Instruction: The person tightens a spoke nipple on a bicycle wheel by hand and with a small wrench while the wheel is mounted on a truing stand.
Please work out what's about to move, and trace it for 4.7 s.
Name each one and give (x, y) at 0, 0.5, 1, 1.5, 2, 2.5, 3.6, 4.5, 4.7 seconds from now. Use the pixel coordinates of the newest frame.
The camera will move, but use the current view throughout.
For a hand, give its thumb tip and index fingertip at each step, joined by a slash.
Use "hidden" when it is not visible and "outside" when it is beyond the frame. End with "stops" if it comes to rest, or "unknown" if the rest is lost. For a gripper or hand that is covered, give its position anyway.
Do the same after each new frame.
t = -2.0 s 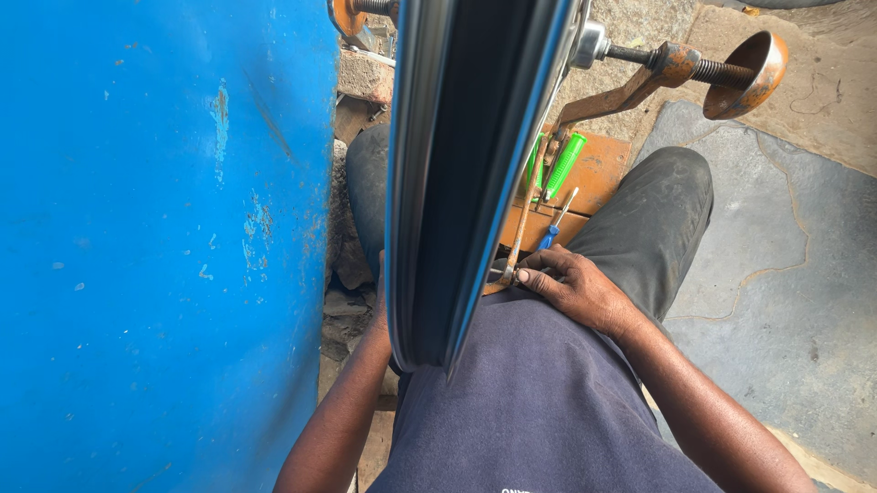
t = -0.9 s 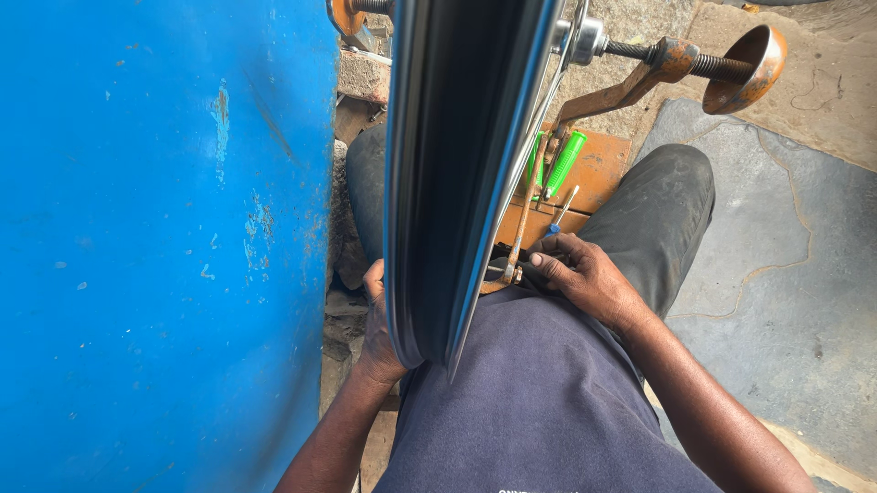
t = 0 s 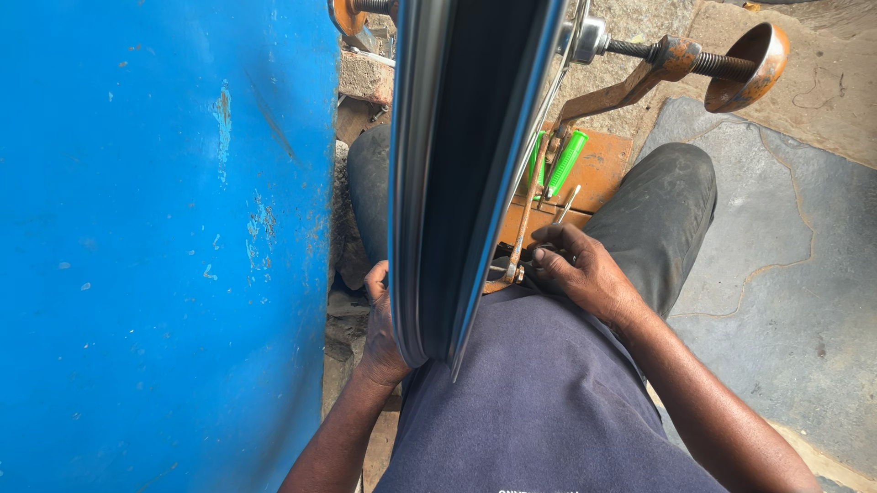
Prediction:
spoked bicycle wheel: (459, 171) (459, 172) (470, 173) (472, 173) (480, 170) (474, 172) (478, 175) (461, 172) (454, 170)
small round metal spoke wrench: hidden (518, 241) hidden hidden hidden hidden hidden (541, 208) (556, 214)
left hand: (448, 304)/(445, 299) (452, 318)/(449, 319) (464, 286)/(447, 249) (461, 263)/(461, 245) (466, 262)/(462, 243) (463, 266)/(456, 249) (454, 270)/(420, 223) (448, 227)/(452, 204) (411, 226)/(407, 211)
right hand: (540, 251)/(539, 238) (524, 238)/(515, 227) (489, 243)/(485, 228) (482, 260)/(491, 250) (493, 238)/(490, 222) (502, 230)/(501, 215) (495, 241)/(498, 233) (546, 209)/(541, 193) (561, 211)/(557, 198)

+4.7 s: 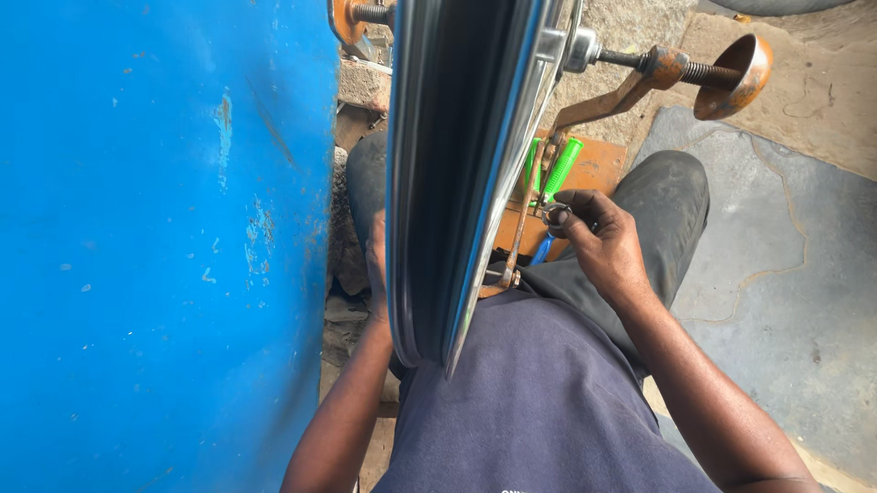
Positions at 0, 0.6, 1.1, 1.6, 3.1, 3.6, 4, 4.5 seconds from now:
small round metal spoke wrench: (556, 215) (555, 227) (552, 235) hidden hidden hidden hidden hidden
left hand: (412, 227)/(407, 211) (437, 258)/(435, 248) (428, 251)/(432, 239) (400, 241)/(425, 231) (423, 261)/(423, 245) (420, 276)/(416, 253) (424, 265)/(422, 267) (435, 260)/(420, 225)
right hand: (560, 212)/(557, 199) (559, 222)/(556, 210) (554, 233)/(550, 220) (524, 274)/(528, 271) (524, 280)/(526, 274) stops

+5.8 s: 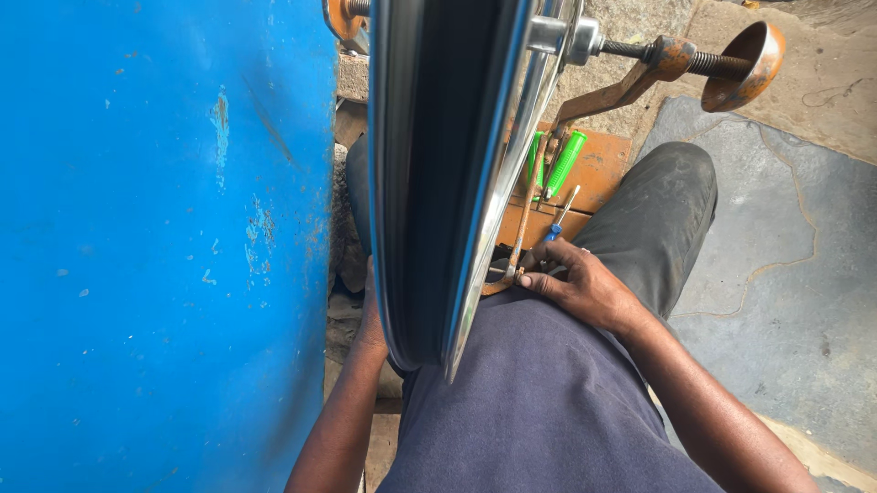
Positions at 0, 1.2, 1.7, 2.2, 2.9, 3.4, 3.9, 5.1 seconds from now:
small round metal spoke wrench: hidden hidden hidden hidden (510, 245) (495, 246) (490, 248) (485, 254)
left hand: (423, 273)/(410, 255) (442, 310)/(421, 275) (438, 309)/(421, 276) (443, 323)/(426, 292) (449, 350)/(434, 335) (442, 255)/(454, 227) (450, 245)/(464, 220) (447, 273)/(455, 240)
right hand: (521, 280)/(525, 273) (528, 263)/(534, 260) (532, 263)/(536, 260) (527, 263)/(532, 258) (519, 246)/(516, 226) (498, 241)/(495, 217) (491, 244)/(488, 227) (484, 250)/(482, 231)

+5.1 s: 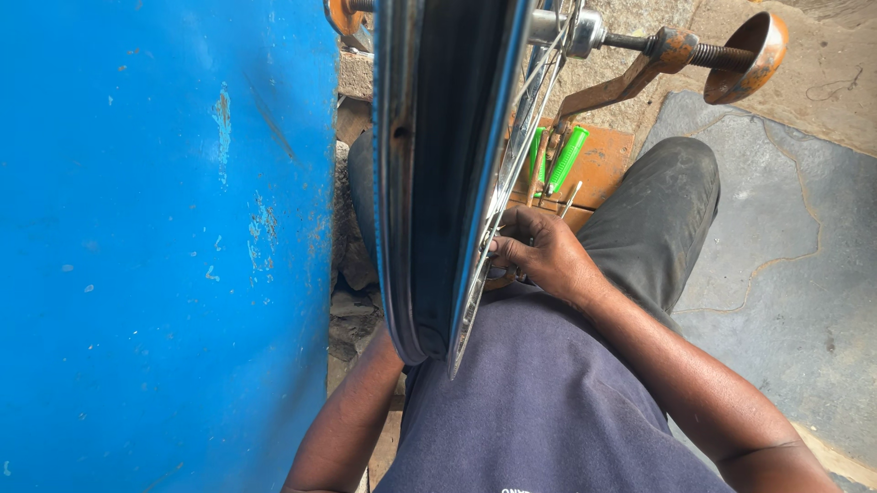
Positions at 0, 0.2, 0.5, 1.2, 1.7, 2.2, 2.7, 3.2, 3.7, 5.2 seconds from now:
small round metal spoke wrench: (491, 248) hidden hidden hidden hidden hidden hidden (511, 247) (485, 274) (491, 271)
left hand: (454, 266)/(462, 233) (452, 273)/(456, 240) (456, 277)/(460, 242) (456, 270)/(457, 233) (456, 270)/(455, 234) (457, 274)/(455, 235) (458, 279)/(458, 238) (452, 292)/(457, 247) (457, 299)/(462, 253) (459, 303)/(460, 253)
right hand: (490, 244)/(488, 226) (484, 246)/(482, 220) (487, 248)/(478, 231) (488, 259)/(477, 238) (491, 269)/(482, 244) (487, 269)/(483, 245) (485, 263)/(484, 238) (499, 260)/(503, 235) (480, 288)/(467, 263) (478, 289)/(482, 255)

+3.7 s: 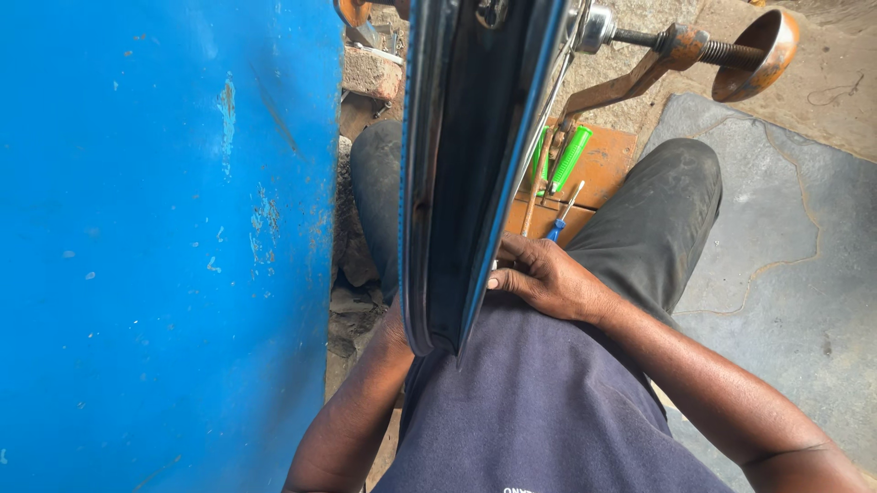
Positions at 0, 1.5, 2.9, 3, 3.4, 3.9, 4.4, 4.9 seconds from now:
spoked bicycle wheel: (463, 171) (467, 173) (484, 172) (490, 172) (481, 171) (470, 170) (480, 164) (462, 163)
small round metal spoke wrench: (495, 270) (501, 266) hidden hidden hidden hidden (567, 192) (582, 204)
left hand: (467, 294)/(473, 247) (469, 298)/(471, 248) (485, 290)/(490, 233) (484, 292)/(489, 232) (481, 289)/(488, 227) (468, 280)/(480, 210) (358, 279)/(432, 169) (424, 231)/(415, 189)
right hand: (489, 284)/(476, 258) (488, 284)/(492, 251) (501, 252)/(506, 224) (501, 257)/(502, 220) (507, 239)/(502, 221) (525, 219)/(518, 215) (579, 211)/(582, 174) (591, 218)/(586, 184)

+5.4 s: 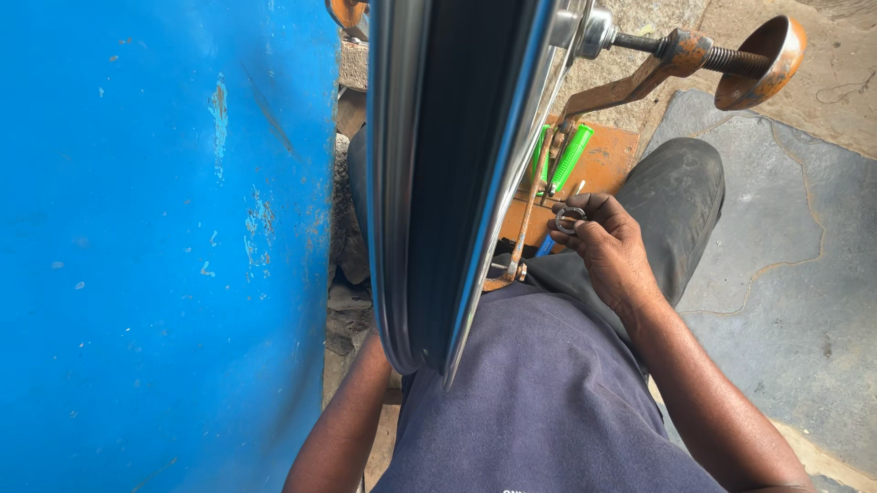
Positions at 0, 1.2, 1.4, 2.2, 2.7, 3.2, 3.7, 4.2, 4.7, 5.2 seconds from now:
small round metal spoke wrench: (570, 219) (534, 233) (508, 249) (488, 262) (493, 260) (498, 258) (500, 259) (501, 260) (502, 261) (498, 240)
left hand: (445, 302)/(436, 271) (448, 346)/(434, 328) (452, 357)/(436, 320) (451, 299)/(457, 274) (452, 312)/(459, 289) (457, 317)/(463, 297) (457, 321)/(459, 297) (442, 313)/(449, 289) (448, 302)/(455, 278) (460, 288)/(465, 262)
right hand: (578, 228)/(570, 202) (545, 239)/(529, 216) (519, 246)/(507, 228) (486, 269)/(474, 255) (476, 281)/(480, 244) (495, 258)/(492, 219) (493, 260)/(481, 229) (482, 254)/(487, 227) (510, 261)/(504, 244) (496, 235)/(490, 222)

